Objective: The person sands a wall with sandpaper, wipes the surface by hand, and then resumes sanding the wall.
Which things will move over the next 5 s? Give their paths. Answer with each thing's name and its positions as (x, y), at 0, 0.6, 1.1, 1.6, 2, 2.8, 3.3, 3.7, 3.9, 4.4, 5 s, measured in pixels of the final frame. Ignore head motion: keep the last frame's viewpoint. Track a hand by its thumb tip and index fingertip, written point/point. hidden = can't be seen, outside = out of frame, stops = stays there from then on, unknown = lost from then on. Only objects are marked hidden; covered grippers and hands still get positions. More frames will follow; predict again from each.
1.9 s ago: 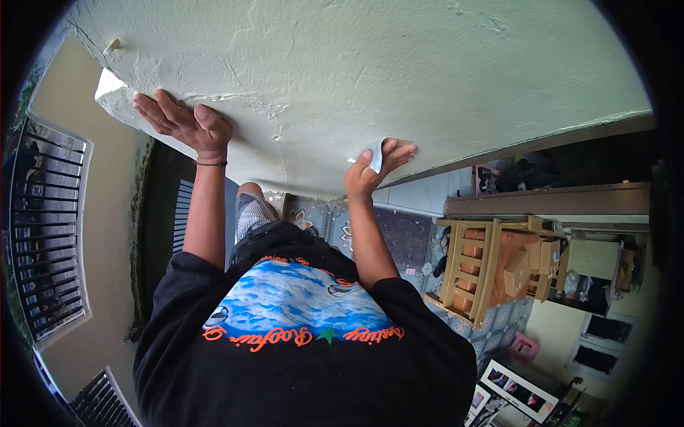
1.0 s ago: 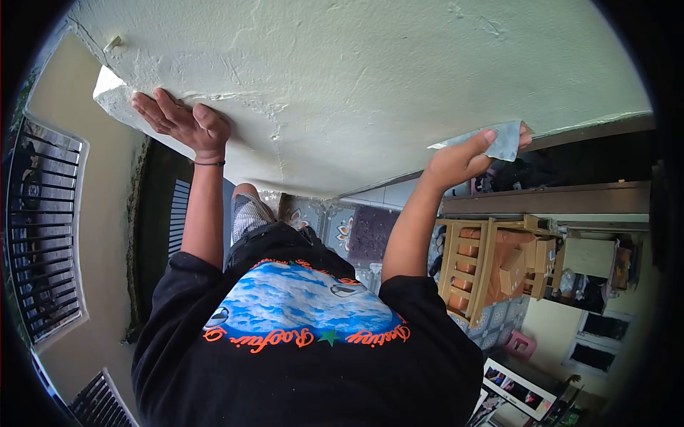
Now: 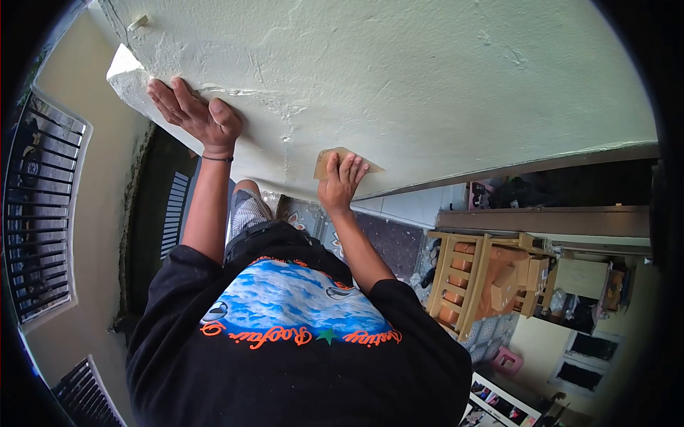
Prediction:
folded sandpaper sheet (grey and tan): (340, 161) (343, 147) (358, 136) (375, 123) (509, 131) (558, 118) (300, 210) (383, 235) (369, 230) (474, 196) (435, 177)
right hand: (329, 169)/(342, 151) (314, 158)/(327, 140) (336, 140)/(358, 124) (353, 137)/(363, 107) (483, 128)/(527, 125) (535, 118)/(568, 118) (306, 219)/(300, 206) (382, 240)/(378, 246) (375, 233)/(367, 234) (468, 205)/(472, 192) (426, 170)/(441, 164)

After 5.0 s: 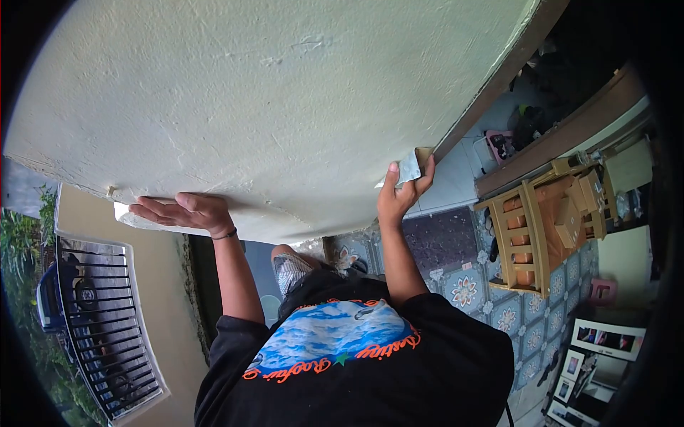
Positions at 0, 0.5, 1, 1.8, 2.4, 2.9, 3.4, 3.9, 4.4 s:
folded sandpaper sheet (grey and tan): (409, 168) (431, 154) (427, 165) (445, 160) (442, 164) (448, 158) (452, 155) (449, 160) (439, 167)
right hand: (396, 166)/(409, 152) (426, 151)/(428, 144) (421, 152)/(422, 147) (422, 150)/(420, 147) (417, 152)/(420, 153) (428, 147)/(427, 144) (434, 145)/(431, 144) (423, 153)/(440, 137) (421, 155)/(432, 136)

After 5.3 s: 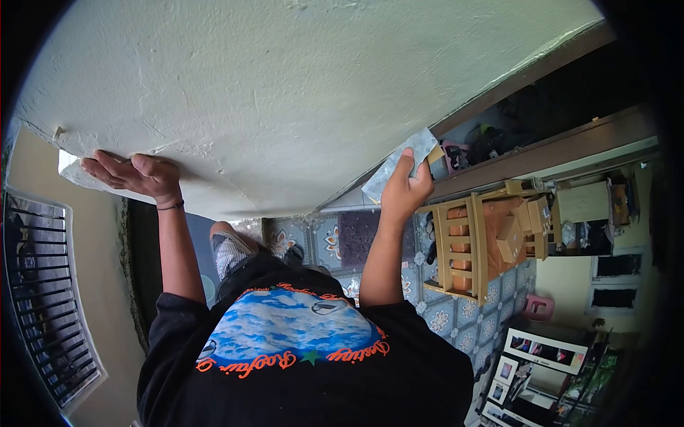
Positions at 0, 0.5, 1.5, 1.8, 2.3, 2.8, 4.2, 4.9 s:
folded sandpaper sheet (grey and tan): (406, 160) (423, 150) (276, 256) (276, 256) (276, 256) (294, 264) (315, 196) (177, 183)
left hand: (138, 156)/(97, 149) (139, 158)/(98, 150) (161, 167)/(112, 166) (197, 155)/(139, 138) unknown
right hand: (403, 151)/(403, 146) (415, 153)/(433, 134) (331, 241)/(331, 239) (312, 267)/(309, 268) (284, 261)/(279, 263) (304, 267)/(300, 269) (350, 180)/(341, 174) (492, 89)/(496, 64)

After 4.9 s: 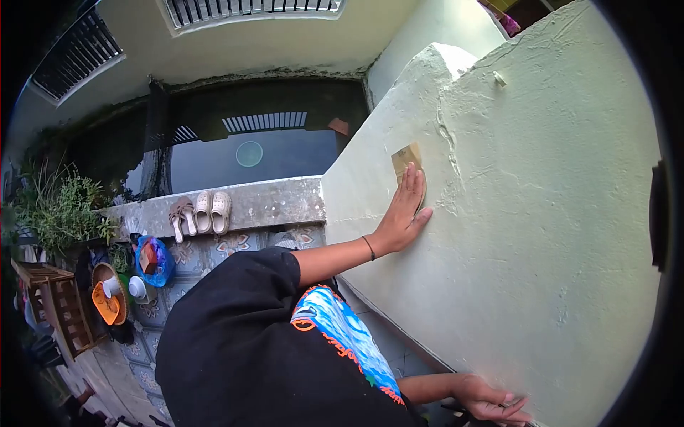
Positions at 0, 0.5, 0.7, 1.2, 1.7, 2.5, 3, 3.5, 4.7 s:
folded sandpaper sheet (grey and tan): (408, 165) (398, 151) (394, 153) (381, 156) (380, 153) (395, 157) (392, 145) (407, 167) (393, 161)
left hand: (430, 207)/(425, 170) (416, 167)/(404, 138) (408, 165)/(397, 139) (386, 153)/(377, 139) (384, 151)/(376, 144) (400, 157)/(391, 138) (399, 140)/(384, 127) (417, 182)/(405, 153) (401, 167)/(389, 148)
right hand: (515, 398)/(530, 395) (525, 388)/(532, 387) stops

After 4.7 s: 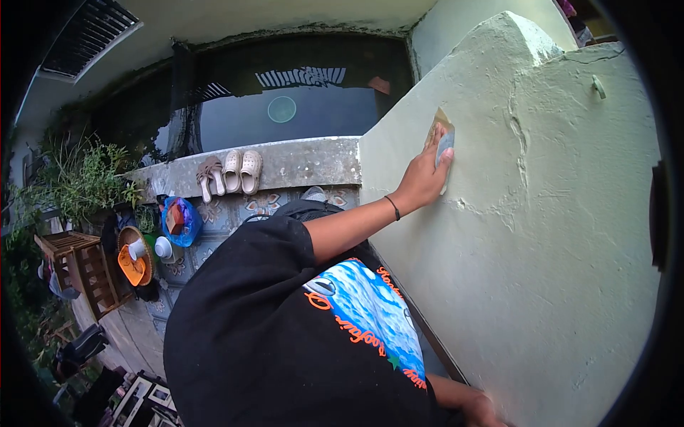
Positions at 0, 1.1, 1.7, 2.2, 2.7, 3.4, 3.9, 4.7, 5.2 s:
folded sandpaper sheet (grey and tan): (442, 140) (442, 140) (429, 122) (433, 131) (450, 149) (441, 100) (480, 137) (478, 113) (506, 154)
left hand: (452, 151)/(439, 125) (450, 146)/(437, 122) (443, 125)/(433, 123) (442, 138)/(427, 123) (456, 168)/(447, 133) (456, 127)/(443, 109) (477, 161)/(470, 127) (481, 145)/(470, 116) (496, 182)/(500, 141)

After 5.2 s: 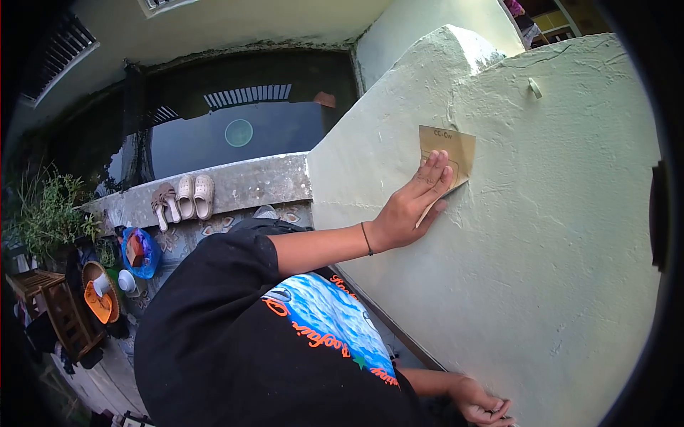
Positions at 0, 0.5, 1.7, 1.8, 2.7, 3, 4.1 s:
folded sandpaper sheet (grey and tan): (447, 158) (415, 154) (439, 115) (404, 119) (389, 133) (401, 161) (393, 147)
left hand: (439, 185)/(440, 147) (418, 182)/(420, 151) (436, 147)/(432, 111) (419, 151)/(414, 120) (399, 161)/(392, 138) (403, 191)/(396, 162) (409, 170)/(396, 146)

